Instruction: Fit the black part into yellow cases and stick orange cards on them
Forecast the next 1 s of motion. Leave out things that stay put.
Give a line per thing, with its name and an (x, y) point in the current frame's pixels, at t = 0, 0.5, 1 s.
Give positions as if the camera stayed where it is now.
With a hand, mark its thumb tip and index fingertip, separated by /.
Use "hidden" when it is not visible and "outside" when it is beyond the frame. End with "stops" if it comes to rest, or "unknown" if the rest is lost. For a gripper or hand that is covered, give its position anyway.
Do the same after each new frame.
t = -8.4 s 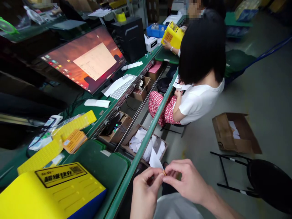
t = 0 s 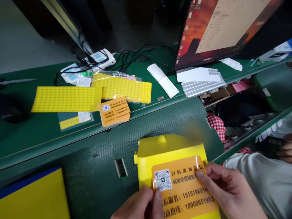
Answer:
yellow case with blue base: (173, 173) (173, 173) (182, 211)
orange card with QR code: (184, 186) (181, 184) (181, 195)
right hand: (196, 177)/(199, 188) (195, 164)/(210, 185) (187, 165)/(191, 139)

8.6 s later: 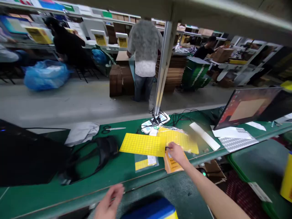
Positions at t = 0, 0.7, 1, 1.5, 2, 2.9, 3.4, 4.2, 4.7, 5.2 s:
yellow case with blue base: (151, 210) (151, 210) (151, 210) (151, 210) (151, 210) (179, 214) (191, 216) (192, 217) (192, 218) outside
yellow sticker sheet: (143, 145) (150, 153) (151, 152) (153, 155) (132, 161) stops
left hand: (123, 192)/(122, 190) (149, 157)/(148, 154) (154, 159)/(149, 159) (157, 157)/(152, 152) outside outside outside outside outside outside
right hand: (169, 150)/(170, 149) (164, 150)/(167, 140) (162, 160)/(162, 161) (160, 155)/(162, 161) outside outside outside outside outside outside

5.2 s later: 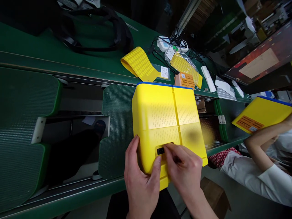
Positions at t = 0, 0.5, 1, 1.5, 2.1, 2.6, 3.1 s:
left hand: (156, 157)/(138, 139) (159, 144)/(164, 122) (172, 157)/(168, 142) (172, 161)/(156, 148) (175, 161)/(157, 147) (172, 167)/(159, 146) (177, 161)/(161, 149)
right hand: (170, 149)/(166, 150) (184, 149)/(182, 143) (184, 149)/(182, 142) (184, 148)/(181, 142) stops

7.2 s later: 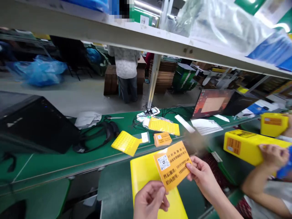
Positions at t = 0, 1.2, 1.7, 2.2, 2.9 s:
orange card with QR code: (173, 165) outside outside outside outside
left hand: (172, 192)/(169, 195) outside outside outside outside
right hand: (187, 164)/(188, 166) outside outside outside outside

